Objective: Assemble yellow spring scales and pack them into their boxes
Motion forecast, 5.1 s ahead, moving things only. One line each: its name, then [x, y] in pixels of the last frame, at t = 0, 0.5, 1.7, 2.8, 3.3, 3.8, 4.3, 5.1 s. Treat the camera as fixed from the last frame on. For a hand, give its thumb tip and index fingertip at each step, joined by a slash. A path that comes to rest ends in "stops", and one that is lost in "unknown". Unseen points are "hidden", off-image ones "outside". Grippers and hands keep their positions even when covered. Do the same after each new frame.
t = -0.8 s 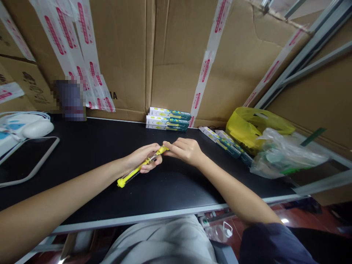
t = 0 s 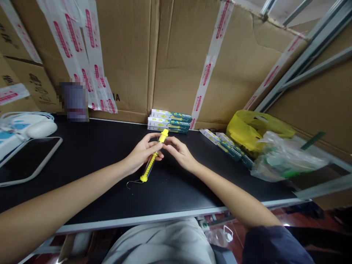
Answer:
yellow spring scale: [155, 155] [160, 155] [187, 137] [179, 137] [161, 148] [157, 147] [155, 145] [148, 143]
long white and teal box: [219, 144] [219, 144] [219, 144] [219, 144] [219, 144] [219, 144] [219, 143] [182, 145]
left hand: [164, 145]/[161, 137] [168, 150]/[165, 140] [173, 167]/[173, 170] [160, 155]/[165, 156] [164, 149]/[165, 137] [162, 147]/[164, 138] [160, 146]/[162, 138] [158, 144]/[154, 144]
right hand: [167, 147]/[163, 141] [171, 139]/[165, 140] [201, 116]/[194, 119] [191, 122]/[186, 123] [172, 139]/[171, 137] [190, 128]/[191, 125] [210, 135]/[213, 134] [173, 149]/[169, 140]

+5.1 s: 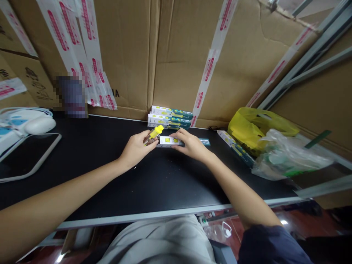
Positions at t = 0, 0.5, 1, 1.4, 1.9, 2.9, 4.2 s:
yellow spring scale: [149, 140] [149, 139] [149, 140] [149, 140] [151, 145] [153, 150] [159, 153]
long white and teal box: [183, 142] [186, 141] [186, 142] [185, 143] [187, 149] [195, 145] [192, 148]
left hand: [158, 141]/[155, 141] [160, 143]/[157, 137] [163, 145]/[158, 137] [163, 145]/[159, 137] [164, 149]/[162, 139] [161, 151]/[163, 143] [160, 158]/[163, 135]
right hand: [173, 147]/[170, 137] [175, 145]/[172, 136] [174, 146]/[171, 137] [173, 147]/[171, 138] [168, 153]/[167, 137] [170, 150]/[170, 140] [164, 155]/[163, 149]

